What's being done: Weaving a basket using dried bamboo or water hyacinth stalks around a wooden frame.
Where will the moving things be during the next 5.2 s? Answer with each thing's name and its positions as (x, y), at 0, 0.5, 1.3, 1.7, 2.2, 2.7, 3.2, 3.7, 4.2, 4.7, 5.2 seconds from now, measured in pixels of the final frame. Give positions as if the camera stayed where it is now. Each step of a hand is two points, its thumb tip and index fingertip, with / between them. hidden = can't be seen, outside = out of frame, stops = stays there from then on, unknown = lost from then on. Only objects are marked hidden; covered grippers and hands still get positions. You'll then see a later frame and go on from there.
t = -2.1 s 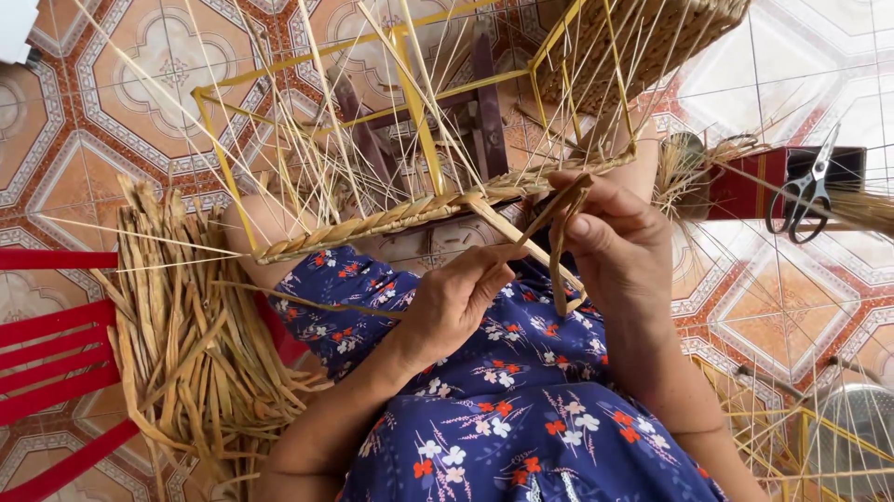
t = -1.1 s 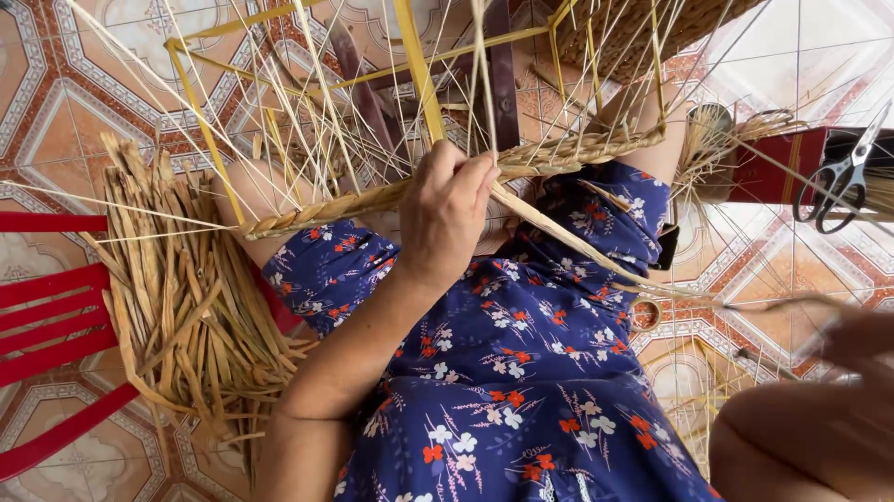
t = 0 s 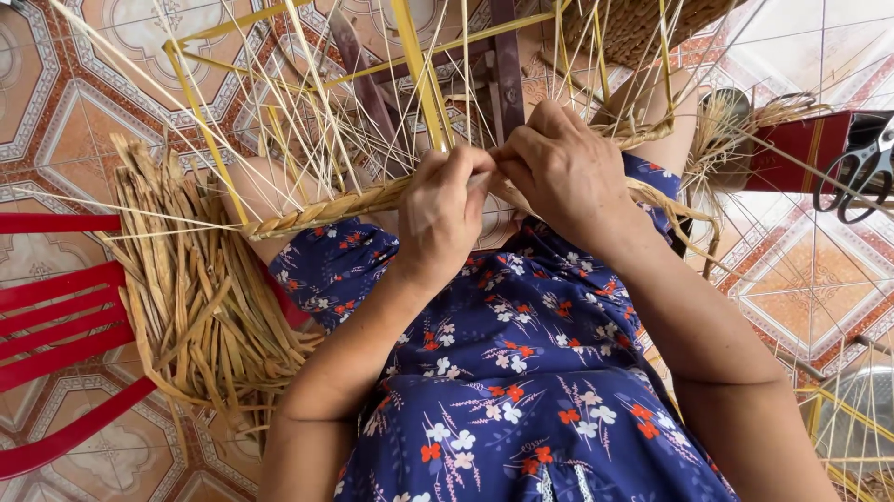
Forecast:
long dried water hyacinth weaving strand: (670, 206) (539, 192) (659, 263) (664, 317) (695, 151) (737, 185) (702, 198) (725, 208) (719, 159) (763, 187) (689, 168)
left hand: (489, 169)/(482, 171) (502, 161)/(498, 149) (514, 174)/(516, 165) (512, 180)/(515, 170) (527, 159)/(523, 156) (539, 161)/(542, 157) (535, 159)/(536, 160) (497, 181)/(487, 161) (526, 147)/(517, 140) (551, 159)/(540, 151) (549, 172)/(543, 156)
right hand: (493, 172)/(511, 159) (548, 223)/(555, 210) (586, 134)/(590, 139) (554, 155)/(559, 156) (624, 175)/(611, 147) (599, 205)/(611, 200) (777, 232)/(790, 216) (808, 412)/(784, 347) (542, 213)/(558, 188) (582, 167)/(587, 154) (694, 113)/(680, 123)

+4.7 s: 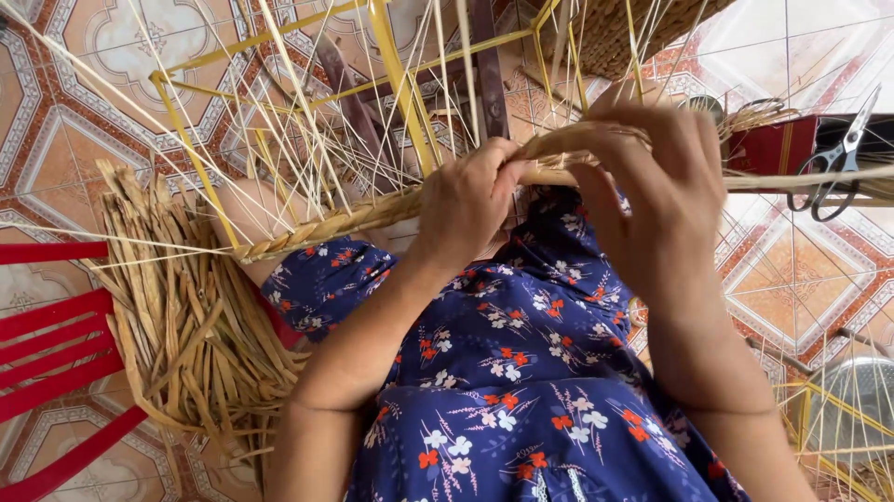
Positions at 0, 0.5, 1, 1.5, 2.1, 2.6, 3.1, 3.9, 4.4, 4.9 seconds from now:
woven basket with yellow frame: (408, 119) (410, 116) (400, 118) (403, 119) (401, 114) (397, 117) (398, 122) (397, 124) (402, 127) (389, 124)
long dried water hyacinth weaving strand: (733, 183) (662, 168) (660, 166) (621, 163) (615, 175) (657, 185) (669, 187) (712, 73) (650, 50) (705, 155)
left hand: (531, 166)/(521, 159) (530, 178)/(524, 163) (535, 159)/(529, 155) (535, 169)/(539, 164) (547, 183)/(541, 155) (532, 159)/(529, 157) (527, 154)/(521, 147) (528, 158)/(523, 151) (542, 159)/(535, 154) (541, 158)/(541, 156)
right hand: (559, 172)/(563, 160) (662, 116)/(651, 126) (704, 279)/(670, 276) (563, 185)/(559, 160) (558, 159)/(569, 152) (749, 190)/(721, 184) (764, 348)/(687, 291) (579, 159)/(567, 154) (570, 161)/(571, 113) (577, 156)/(606, 143)

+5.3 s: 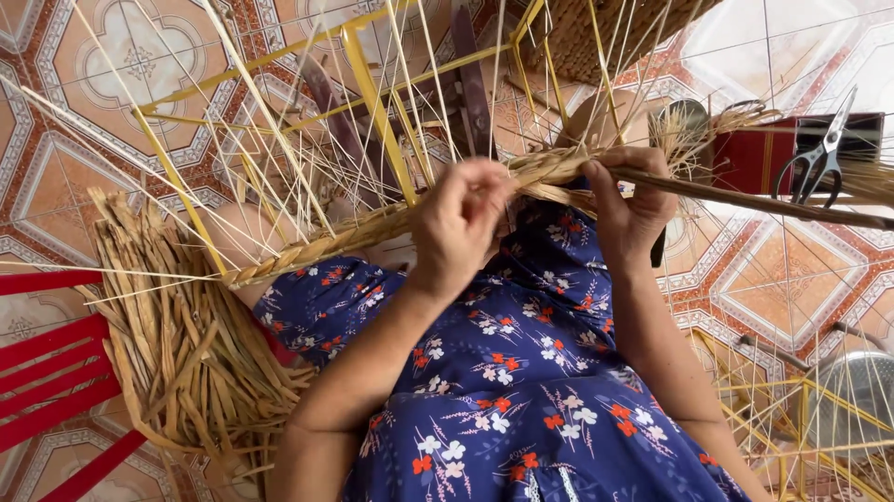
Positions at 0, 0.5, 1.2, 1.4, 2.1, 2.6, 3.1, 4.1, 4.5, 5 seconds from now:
long dried water hyacinth weaving strand: (712, 195) (701, 163) (692, 168) (649, 179) (666, 161) (617, 138) (672, 159) (683, 152) (625, 76) (721, 80)
left hand: (516, 181)/(506, 159) (536, 160)/(529, 156) (551, 176)/(545, 165) (549, 180)/(550, 166) (566, 165)/(556, 160) (558, 159)/(552, 146) (568, 181)/(579, 159) (586, 175)/(577, 167) (558, 155)/(552, 151) (573, 147)/(571, 156)
right hand: (588, 164)/(608, 163) (591, 250)/(599, 238) (588, 191)/(581, 158) (571, 151)/(575, 126) (727, 203)/(707, 208) (598, 175)/(590, 150) (652, 151)/(651, 155) (642, 170)/(646, 163) (617, 165)/(599, 171) (602, 149)/(614, 121)

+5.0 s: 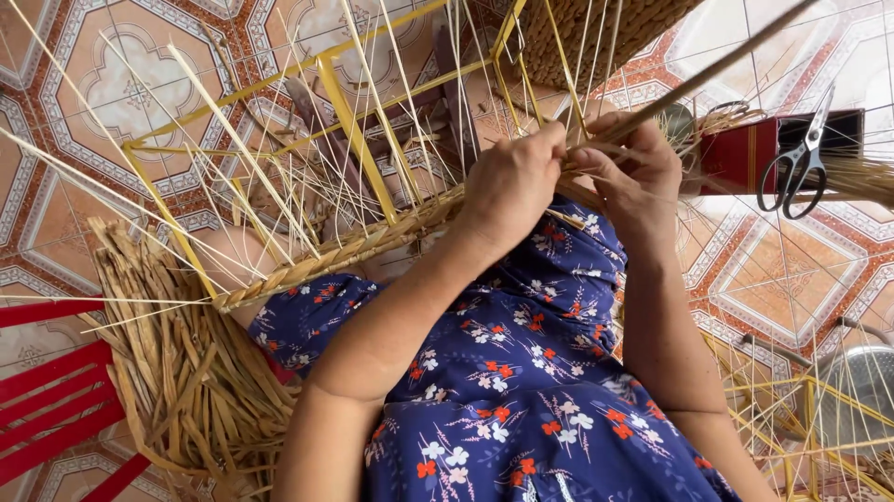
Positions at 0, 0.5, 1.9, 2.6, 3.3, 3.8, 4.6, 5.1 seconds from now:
long dried water hyacinth weaving strand: (691, 81) (732, 122) (631, 108) (615, 112) (583, 56) (604, 41) (578, 82) (589, 97)
left hand: (554, 151)/(553, 161) (588, 182)/(567, 143) (571, 153)/(559, 149) (576, 155)/(561, 157) (560, 146)/(552, 145) (570, 143)/(558, 156) (570, 141)/(557, 133) (561, 144)/(563, 136)
right hand: (582, 152)/(592, 125) (597, 147)/(613, 146) (593, 145)/(593, 152) (521, 86)/(525, 93) (544, 99)/(563, 74) (580, 116)/(566, 89) (609, 114)/(606, 98) (586, 132)/(579, 96)

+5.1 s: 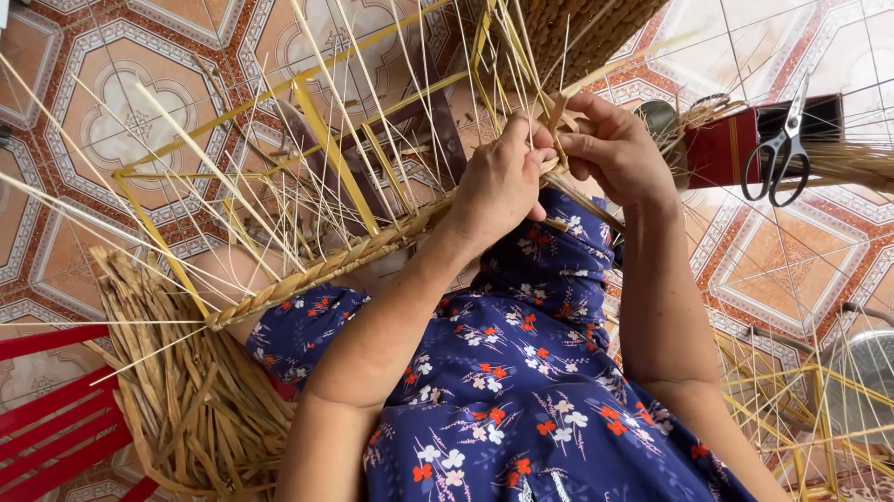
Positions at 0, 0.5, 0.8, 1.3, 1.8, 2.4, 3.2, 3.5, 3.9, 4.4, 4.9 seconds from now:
woven basket with yellow frame: (339, 165) (339, 158) (339, 155) (340, 157) (334, 154) (337, 151) (336, 149) (317, 164) (349, 168) (367, 177) (399, 234)
long dried water hyacinth weaving strand: (562, 105) (561, 94) (549, 98) (538, 101) (554, 103) (649, 141) (673, 136) (649, 120) (554, 61) (358, 251) (418, 312)
left hand: (537, 151)/(538, 143) (546, 145)/(541, 137) (537, 142)/(534, 133) (537, 146)/(530, 140) (518, 150)/(512, 138) (542, 157)/(553, 144) (577, 126)/(559, 122) (541, 73)/(533, 67) (181, 88)/(170, 124) outside (252, 335)/(248, 324)
right hand: (561, 138)/(552, 104) (578, 140)/(580, 123) (576, 135)/(571, 125) (577, 139)/(576, 136) (612, 116)/(606, 132) (753, 124)/(734, 115) (576, 131)/(569, 117) (599, 140)/(597, 126) (711, 63)/(603, 28) (825, 15)/outside (621, 147)/(587, 176)

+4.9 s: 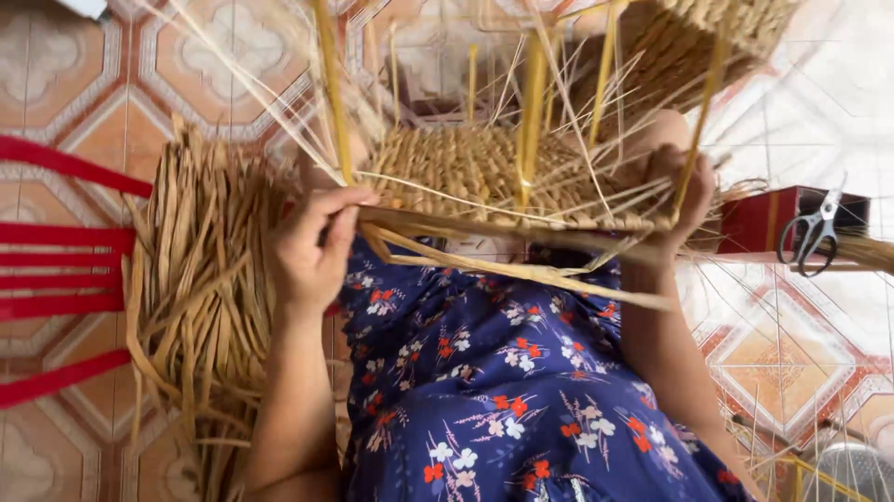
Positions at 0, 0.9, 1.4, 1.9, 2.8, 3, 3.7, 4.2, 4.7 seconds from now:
woven basket with yellow frame: (510, 160) (489, 169) (484, 164) (499, 162) (540, 160) (530, 139) (513, 156) (510, 163) (502, 152)
black-handled scissors: (816, 230) (816, 230) (816, 230) (816, 230) (829, 218) (840, 205) (728, 244) (563, 303) (524, 257)
long dried water hyacinth weaving strand: (503, 230) (500, 215) (470, 211) (461, 244) (532, 260) (522, 242) (512, 247) (499, 260) (461, 249)
left hand: (351, 197)/(358, 182) (370, 222)/(368, 210) (365, 222)/(364, 215) (407, 237)/(414, 223) (418, 232)/(421, 232) (417, 228)/(424, 227) (429, 227)/(432, 204) (419, 209)/(414, 214) (426, 210)/(425, 202)
right hand: (710, 159)/(671, 179) (545, 279)/(515, 257) (433, 228)/(431, 221) (496, 267)/(497, 240) (825, 246)/(826, 237) (818, 224)/(838, 220) unknown

